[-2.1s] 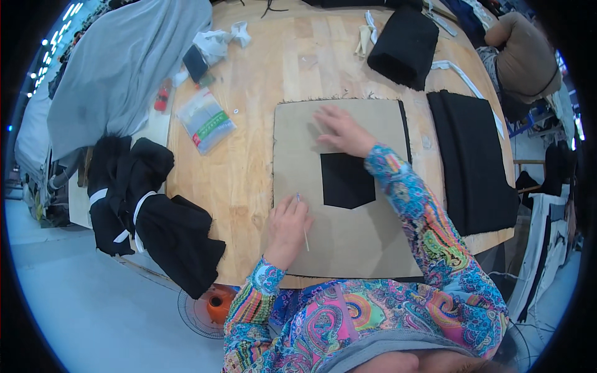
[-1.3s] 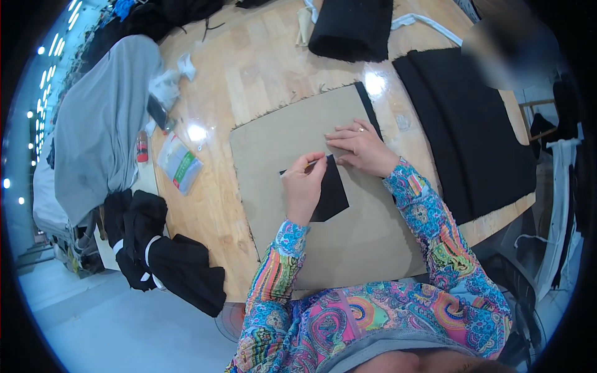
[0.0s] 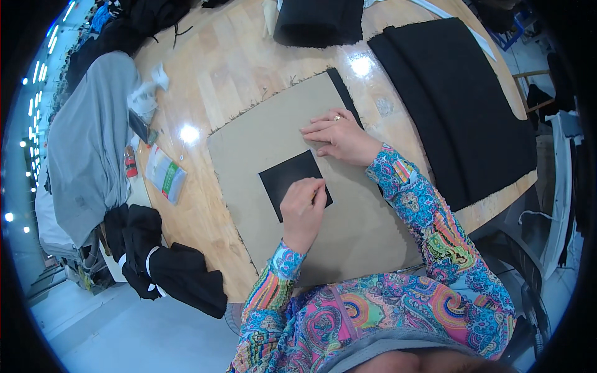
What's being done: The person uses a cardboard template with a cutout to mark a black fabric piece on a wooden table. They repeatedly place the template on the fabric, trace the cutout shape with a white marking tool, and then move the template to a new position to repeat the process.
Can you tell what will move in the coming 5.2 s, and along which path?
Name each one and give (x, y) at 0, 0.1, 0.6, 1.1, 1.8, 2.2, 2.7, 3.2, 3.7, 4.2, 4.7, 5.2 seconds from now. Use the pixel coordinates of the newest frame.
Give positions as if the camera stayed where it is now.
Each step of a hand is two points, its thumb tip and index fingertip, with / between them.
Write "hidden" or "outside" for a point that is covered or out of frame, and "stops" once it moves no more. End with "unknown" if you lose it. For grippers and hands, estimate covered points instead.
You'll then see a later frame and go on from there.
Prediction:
thin white marking pen with blue tip: (313, 197) (319, 205) (307, 182) (296, 161) (238, 192) (246, 187) (243, 188) (243, 187) (244, 186) (245, 186) (265, 221) hidden
left hand: (321, 188)/(320, 183) (325, 198)/(325, 192) (311, 180)/(309, 174) (303, 153)/(301, 148) (253, 181)/(252, 177) (258, 175)/(257, 175) (255, 177)/(255, 176) (255, 176)/(254, 176) (257, 175)/(256, 176) (256, 175)/(256, 177) (273, 212)/(271, 211) (293, 227)/(291, 222)

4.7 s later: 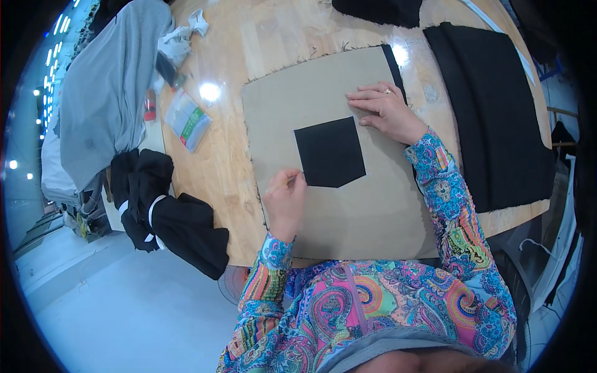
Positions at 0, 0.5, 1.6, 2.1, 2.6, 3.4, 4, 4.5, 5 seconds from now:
thin white marking pen with blue tip: (287, 183) hidden (292, 195) (338, 191) (348, 188) (319, 198) (248, 209) (250, 216) (245, 218)
left hand: (298, 175)/(296, 174) (317, 194)/(315, 189) (302, 189)/(299, 187) (346, 188)/(345, 182) (357, 183)/(356, 177) (327, 194)/(325, 189) (249, 201)/(252, 191) (248, 211)/(251, 201) (243, 208)/(243, 200)
right hand: (364, 124)/(350, 104) (363, 123)/(350, 104) (363, 124)/(349, 103) (360, 124)/(348, 104) (358, 125)/(347, 109) (358, 126)/(349, 109) (499, 116)/(503, 122) (458, 115)/(451, 97) (396, 65)/(401, 42)

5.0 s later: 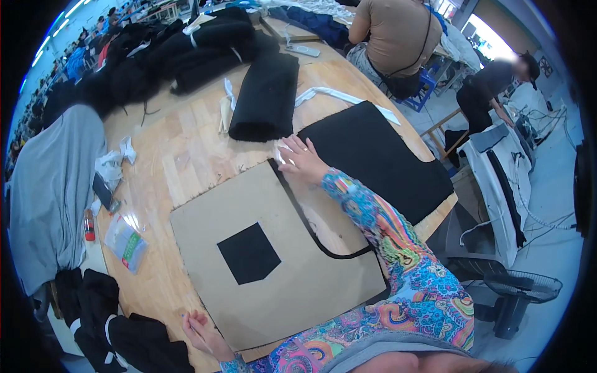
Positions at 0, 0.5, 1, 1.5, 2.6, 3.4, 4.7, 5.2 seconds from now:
cardboard template with pocket cutout: (279, 267) (279, 267) (274, 268) (257, 282) (162, 259) stops
thin white marking pen with blue tip: (196, 328) (223, 317) (297, 315) (246, 320) (245, 330) hidden (355, 252) (366, 253)
black fabric piece: (251, 256) (251, 256) (251, 256) (251, 256) (284, 263) (329, 279) (367, 167) (376, 173)
left hand: (192, 319)/(189, 313) (231, 309)/(216, 305) (308, 324)/(299, 311) (255, 311)/(254, 317) (243, 312)/(238, 312) (218, 332)/(208, 316) (359, 231)/(362, 232) (370, 245)/(371, 244)
right hand: (282, 170)/(282, 151) (335, 249)/(338, 231) (362, 251)/(365, 232) (395, 214)/(398, 202) (351, 267)/(358, 264) (442, 305)/(440, 309) (431, 164)/(441, 140) (434, 174)/(433, 163)

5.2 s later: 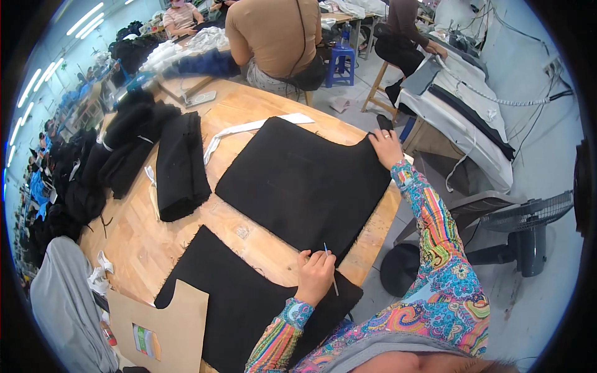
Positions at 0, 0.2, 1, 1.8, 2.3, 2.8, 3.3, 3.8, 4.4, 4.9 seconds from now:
cardboard template with pocket cutout: (168, 338) (168, 338) (168, 338) (168, 338) (168, 338) (168, 338) (171, 334) (173, 332) (147, 329) (186, 350)
thin white marking pen with blue tip: (331, 269) (332, 267) (279, 357) (344, 307) (309, 315) (222, 361) outside outside outside outside
black fabric piece: (308, 185) (300, 186) (293, 188) stops
left hand: (332, 260)/(332, 259) (338, 261)/(333, 258) (290, 358)/(286, 359) (348, 310)/(347, 309) (323, 324)/(315, 323) outside (177, 372)/outside outside outside outside
right hand: (377, 146)/(369, 136) (348, 156)/(341, 148) (230, 264)/(221, 254) (215, 225)/(218, 221) (216, 248)/(205, 233) (284, 328)/(262, 304) (329, 274)/(324, 263) (332, 277)/(326, 271) (292, 268)/(281, 257) (211, 252)/(204, 265)

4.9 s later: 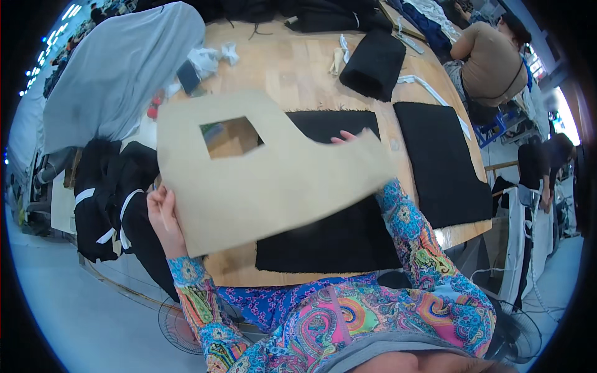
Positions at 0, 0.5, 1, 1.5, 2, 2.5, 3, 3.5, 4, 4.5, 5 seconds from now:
cardboard template with pocket cutout: (257, 174) (339, 215) (333, 212) (315, 201) (312, 197) (317, 206) stops
thin white marking pen with blue tip: (159, 191) (248, 232) (266, 230) (270, 232) (270, 231) (270, 256) (272, 272) (269, 272) (267, 272) (286, 237) (280, 238)
left hand: (171, 193)/(163, 198) (256, 222)/(248, 226) (271, 221)/(266, 224) (273, 221)/(270, 223) (274, 220)/(271, 222) (274, 250)/(269, 250) (275, 265)/(269, 266) (273, 266)/(268, 267) (272, 267)/(266, 267) (293, 238)/(287, 231) (291, 238)/(283, 232)
right hand: (367, 132)/(343, 134) (427, 206)/(412, 192) (318, 158)/(313, 129) (280, 154)/(281, 127) unknown

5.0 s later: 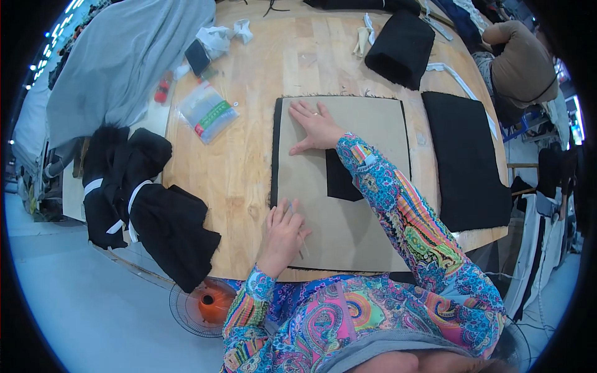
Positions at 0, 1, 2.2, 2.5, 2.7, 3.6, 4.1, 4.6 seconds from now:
cardboard template with pocket cutout: (336, 202) (354, 207) stops
thin white marking pen with blue tip: (296, 231) (285, 205) (291, 163) (293, 154) (290, 154) (300, 155) stops
left hand: (307, 232)/(299, 226) (303, 205)/(301, 198) (340, 150)/(337, 149) (311, 150)/(308, 151) (307, 150)/(305, 150) (314, 149)/(310, 149) (312, 150)/(307, 150) (312, 155)/(308, 155)

